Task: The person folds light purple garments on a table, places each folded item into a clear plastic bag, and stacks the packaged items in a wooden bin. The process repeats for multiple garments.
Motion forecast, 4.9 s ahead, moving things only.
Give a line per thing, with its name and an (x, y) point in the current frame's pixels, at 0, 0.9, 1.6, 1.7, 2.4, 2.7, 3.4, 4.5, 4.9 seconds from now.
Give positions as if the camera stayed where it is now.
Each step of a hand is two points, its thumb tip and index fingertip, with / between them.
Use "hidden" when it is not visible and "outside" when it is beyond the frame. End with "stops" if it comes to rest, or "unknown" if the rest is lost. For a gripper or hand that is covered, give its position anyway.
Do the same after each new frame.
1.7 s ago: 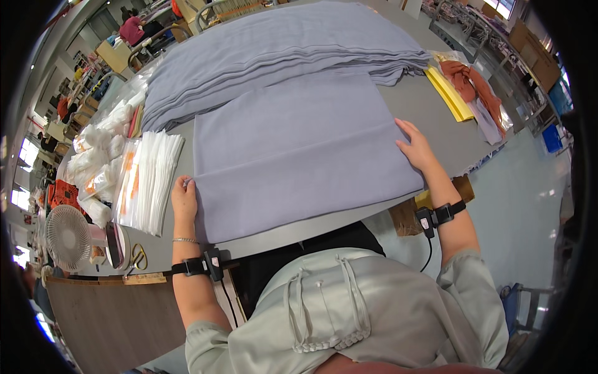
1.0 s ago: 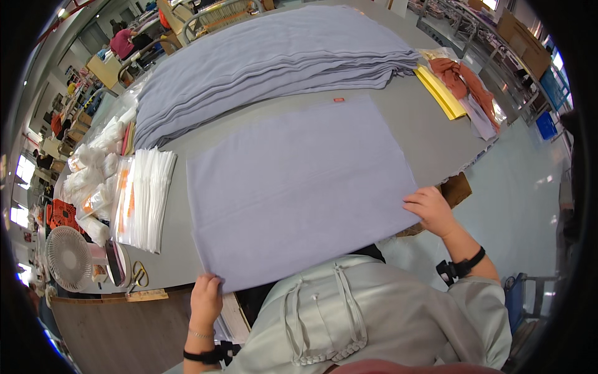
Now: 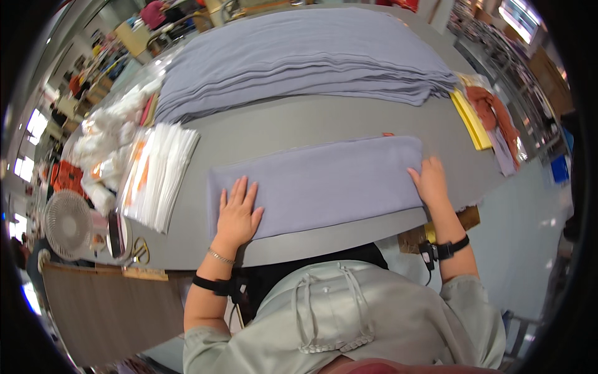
light purple garment: (318, 185) (302, 182) (291, 190) (290, 193) (303, 184) (312, 175) (312, 162) stops
left hand: (259, 209)/(254, 185) (228, 177)/(251, 193) (272, 195)/(261, 168) (275, 200)/(264, 172) (282, 180)/(280, 155) (300, 223)/(298, 183) (159, 176)/(157, 177) (148, 165)/(146, 169) (137, 180)/(138, 183)
right hand: (407, 172)/(422, 165) (248, 199)/(251, 175) (299, 180)/(298, 144) (274, 173)/(275, 139) (319, 145)/(316, 124) (301, 145)/(296, 120) (330, 171)/(311, 147) (327, 171)/(311, 146) unknown

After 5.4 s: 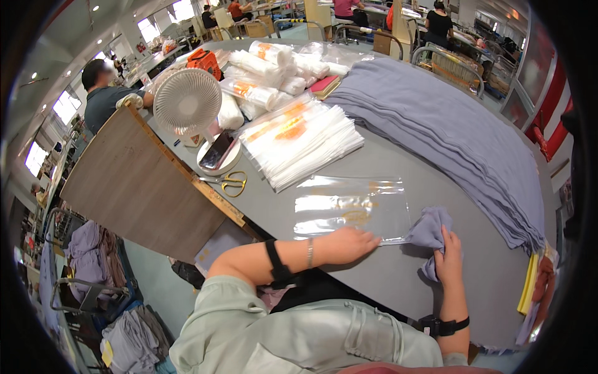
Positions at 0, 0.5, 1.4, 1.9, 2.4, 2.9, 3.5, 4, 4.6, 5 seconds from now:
light purple garment: (431, 236) (404, 241) (370, 259) (430, 253) (412, 230) (416, 237) (397, 250) (395, 246) (396, 240) (396, 238)
clear plastic bag: (351, 210) (362, 210) (374, 215) (423, 233) (414, 231) (416, 237) (397, 250) (395, 246) (396, 240) (396, 238)
left hand: (367, 249)/(377, 241) (342, 250)/(341, 246) (367, 239)/(375, 225) (393, 271)/(408, 254) (402, 295)/(407, 269) (376, 300)/(388, 273) (394, 241)/(401, 220) (413, 238)/(420, 217) (410, 263)/(422, 248) (404, 256)/(419, 241)
right hand: (436, 251)/(444, 226) (408, 256)/(413, 236) (379, 274)/(375, 248) (428, 264)/(440, 244) (402, 262)/(423, 242) (386, 283)/(392, 256) (404, 269)/(423, 245) (405, 266)/(431, 241) (370, 318)/(372, 289) (378, 300)/(377, 294)

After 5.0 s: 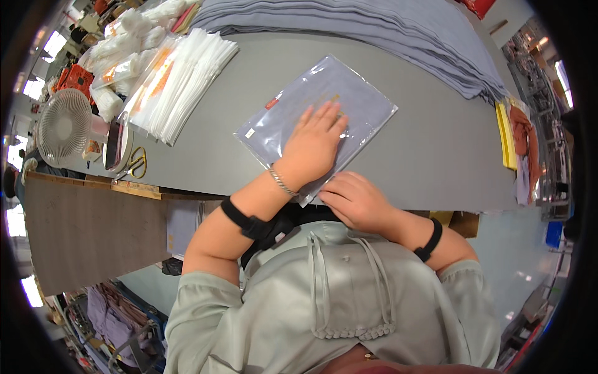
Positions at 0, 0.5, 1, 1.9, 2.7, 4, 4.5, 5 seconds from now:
light purple garment: (316, 126) (316, 126) (315, 129) (246, 198) (246, 193) (197, 218) (193, 242) (194, 249)
clear plastic bag: (316, 126) (316, 126) (315, 129) (246, 198) (246, 193) (197, 218) (193, 242) (194, 249)
left hand: (338, 142)/(347, 118) (331, 156)/(333, 128) (314, 175)/(315, 142) (212, 201)/(223, 203) (230, 243)/(233, 224) (190, 262)/(186, 242) (189, 292)/(185, 271) (189, 293)/(184, 273)
right hand: (330, 203)/(324, 198) (327, 191)/(326, 186) (359, 107)/(361, 84) (246, 170)/(217, 152) (248, 161)/(220, 143) (212, 160)/(205, 155) (203, 197)/(199, 196) (206, 213)/(209, 217)

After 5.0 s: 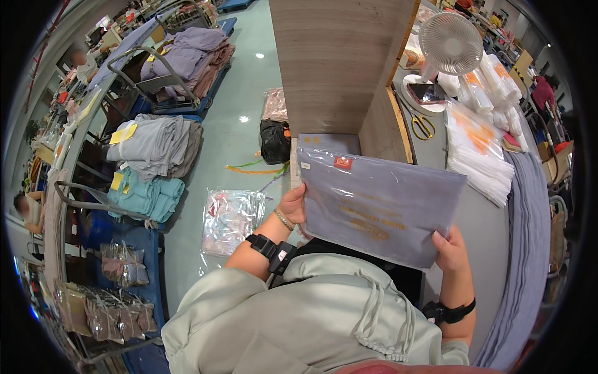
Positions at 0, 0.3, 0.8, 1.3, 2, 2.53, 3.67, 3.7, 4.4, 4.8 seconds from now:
light purple garment: (377, 206) (379, 211) (382, 207) (382, 209) (383, 211) (383, 214) (383, 215) (383, 215) (388, 211) (400, 217)
clear plastic bag: (377, 206) (379, 211) (382, 207) (382, 209) (383, 211) (383, 214) (383, 215) (383, 215) (388, 211) (400, 217)
left hand: (297, 182)/(323, 178) (303, 178)/(328, 179) (314, 176)/(336, 179) (315, 177)/(336, 181) (315, 180)/(337, 182) (316, 181)/(338, 183) (317, 182)/(339, 184) (317, 182)/(340, 184) (326, 188)/(340, 180) (338, 185)/(354, 178)
right hand: (434, 232)/(422, 229) (432, 235)/(418, 233) (438, 218)/(425, 213) (439, 219)/(427, 213) (437, 221)/(430, 221) (436, 223)/(428, 226) (435, 225)/(429, 234) (435, 225)/(429, 234) (443, 225)/(431, 218) (452, 236)/(443, 226)

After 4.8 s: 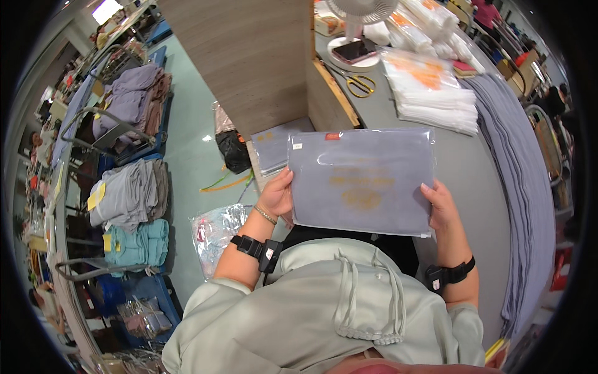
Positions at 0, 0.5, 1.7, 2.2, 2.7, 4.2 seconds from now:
light purple garment: (361, 182) (420, 193) (267, 155) (283, 135) (289, 146) hidden
clear plastic bag: (361, 182) (420, 193) (267, 155) (283, 135) (289, 146) hidden
light purple garment: (533, 182) (533, 182) (533, 182) (533, 182) (533, 182) (520, 187)
left hand: (291, 172)/(305, 160) (333, 185)/(346, 189) (262, 152)/(261, 154) (264, 141)/(266, 139) (279, 168)/(282, 168) (498, 185)/(495, 191)
right hand: (424, 182)/(413, 175) (470, 232)/(482, 221) (418, 191)/(424, 168) (420, 201)/(424, 173) (422, 202)/(426, 175) (526, 242)/(527, 243)

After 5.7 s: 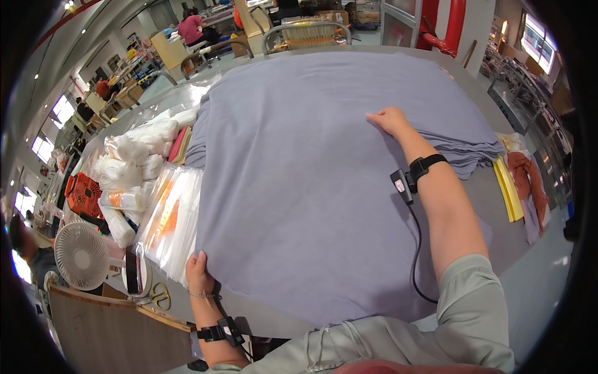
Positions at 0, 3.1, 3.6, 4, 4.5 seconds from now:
light purple garment: (313, 178) hidden (356, 100) (382, 267) (366, 248)

